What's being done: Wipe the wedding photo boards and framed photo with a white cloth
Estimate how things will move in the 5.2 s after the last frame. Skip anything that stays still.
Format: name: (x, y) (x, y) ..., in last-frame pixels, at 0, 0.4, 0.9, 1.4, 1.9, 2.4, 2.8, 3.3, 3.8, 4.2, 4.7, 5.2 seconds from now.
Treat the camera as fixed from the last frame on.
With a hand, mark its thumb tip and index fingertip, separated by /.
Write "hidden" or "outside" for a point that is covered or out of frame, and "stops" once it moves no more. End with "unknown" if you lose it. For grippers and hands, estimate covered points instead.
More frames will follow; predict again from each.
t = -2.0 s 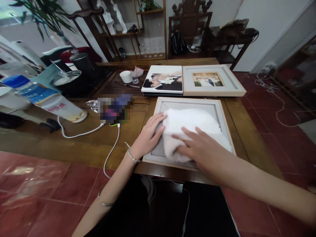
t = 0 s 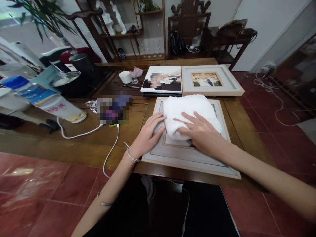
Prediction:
white fluffy cloth: (191, 117) (189, 113) (189, 111) (191, 112) (207, 112) (197, 116) (200, 135) (192, 103) (191, 133) (194, 134) (191, 112) (193, 137)
left hand: (164, 128)/(169, 119) (164, 128)/(168, 116) (164, 128)/(168, 116) (164, 128)/(170, 120) (165, 129)/(171, 122) (165, 129)/(170, 122) (165, 129)/(169, 125) (164, 129)/(169, 118) (163, 127)/(166, 121) (163, 127)/(166, 120) (164, 128)/(168, 118) (160, 124)/(164, 113)
right hand: (196, 132)/(177, 131) (196, 127)/(176, 125) (194, 123)/(176, 122) (196, 127)/(177, 126) (215, 127)/(193, 123) (200, 133)/(181, 130) (205, 155)/(181, 150) (191, 120)/(174, 113) (196, 157)/(177, 152) (201, 155)/(180, 152) (195, 127)/(178, 122) (202, 163)/(179, 158)

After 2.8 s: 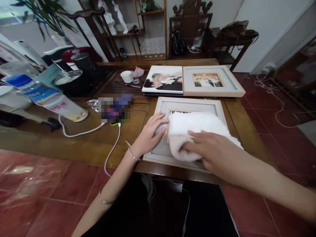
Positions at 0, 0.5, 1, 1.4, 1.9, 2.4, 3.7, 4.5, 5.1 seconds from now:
white fluffy cloth: (201, 135) (193, 104) (192, 133) (194, 134) (192, 112) (194, 137) (200, 107) (195, 111) (195, 113)
left hand: (166, 128)/(170, 124) (166, 128)/(170, 118) (164, 126)/(167, 120) (165, 126)/(167, 120) (165, 128)/(170, 118) (162, 124)/(165, 113) (162, 124)/(166, 114) stops
right hand: (206, 154)/(182, 150) (192, 120)/(176, 113) (197, 156)/(178, 152) (202, 154)/(181, 151) (196, 127)/(179, 122) (203, 163)/(180, 157) (202, 122)/(184, 115) (202, 129)/(183, 127) (200, 132)/(181, 127)

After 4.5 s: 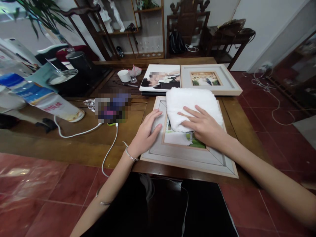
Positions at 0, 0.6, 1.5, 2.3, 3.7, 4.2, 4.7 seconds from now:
white fluffy cloth: (193, 110) (194, 112) (197, 105) (222, 112) (227, 157) stops
framed garden wedding photo: (186, 131) (186, 131) (186, 131) (186, 130) (227, 60) (214, 69) (212, 72)
left hand: (162, 125)/(165, 113) (161, 125)/(164, 113) (158, 123)/(163, 112) (158, 123)/(151, 107) (188, 57)/(187, 65) (192, 71)/(188, 69) (187, 72)/(181, 75)
right hand: (200, 127)/(181, 126) (198, 131)/(179, 126) (207, 118)/(182, 108) (241, 143)/(227, 137) (264, 70)/(255, 66) (238, 71)/(240, 73) (241, 75)/(243, 72)

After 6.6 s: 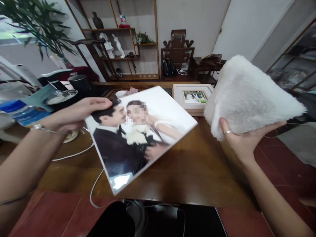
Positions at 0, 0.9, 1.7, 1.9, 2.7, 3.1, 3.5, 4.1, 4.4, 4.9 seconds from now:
white fluffy cloth: (247, 100) (184, 127) (191, 123) (191, 124) (247, 99) (192, 131) (190, 127) (190, 126) (191, 127) (189, 138)
white wedding portrait photo board: (138, 134) (177, 155) (179, 153) (179, 153) (179, 153) (179, 153) (179, 151) stops
left hand: (116, 104)/(112, 109) (164, 132)/(159, 129) (181, 134)/(176, 132) (180, 133)/(174, 130) (159, 132)/(158, 127) (162, 146)/(162, 135) (162, 151)/(162, 137) (161, 150)/(163, 138) (160, 152)/(163, 139) (159, 151)/(162, 139)
right hand: (219, 122)/(278, 112) (188, 129)/(194, 114) (192, 130)/(210, 111) (193, 128)/(206, 112) (223, 122)/(251, 103) (196, 143)/(179, 136) (191, 140)/(177, 132) (192, 141)/(178, 133) (193, 143)/(178, 135) (191, 160)/(176, 151)

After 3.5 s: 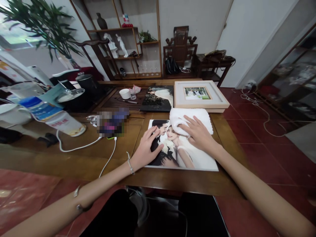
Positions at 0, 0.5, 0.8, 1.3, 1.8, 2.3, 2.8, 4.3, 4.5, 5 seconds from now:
white fluffy cloth: (191, 122) (191, 122) (192, 123) (189, 134) (189, 145) (184, 124) (187, 162) (180, 158) (181, 145) (210, 169)
left hand: (163, 144)/(163, 131) (162, 143)/(164, 132) (161, 145)/(163, 133) (160, 144)/(163, 133) (156, 140)/(162, 133) (156, 141)/(160, 132) (155, 140)/(159, 131) (155, 141)/(161, 131) (156, 140)/(161, 131) (159, 142)/(162, 131)
right hand: (191, 134)/(178, 127) (192, 135)/(178, 127) (193, 137)/(179, 129) (190, 152)/(176, 144) (187, 167)/(174, 158) (178, 136)/(170, 131) (189, 190)/(168, 178) (180, 183)/(176, 177) (179, 166)/(174, 160) (203, 174)/(204, 177)

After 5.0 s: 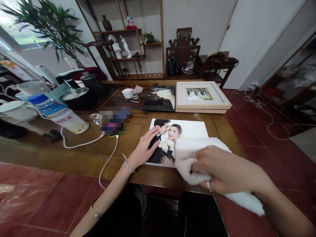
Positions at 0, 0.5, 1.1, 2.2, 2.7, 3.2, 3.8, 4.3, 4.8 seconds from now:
white fluffy cloth: (210, 168) (211, 130) (204, 156) (195, 137) (195, 161) (200, 121) (195, 151) (200, 128) (188, 135)
white wedding portrait photo board: (179, 143) (179, 143) (179, 143) (175, 135) stops
left hand: (160, 141)/(163, 130) (160, 141)/(163, 131) (162, 144)/(163, 130) (158, 137)/(159, 127) (158, 137)/(158, 127) (158, 137)/(158, 126) (158, 137)/(157, 124) unknown
right hand: (203, 173)/(204, 176) (204, 136)/(191, 130) (216, 170)/(199, 177) (196, 151)/(181, 150) (208, 180)/(194, 187) (198, 130)/(187, 127) (203, 166)/(188, 170) (202, 142)/(188, 142) (194, 150)/(178, 149)

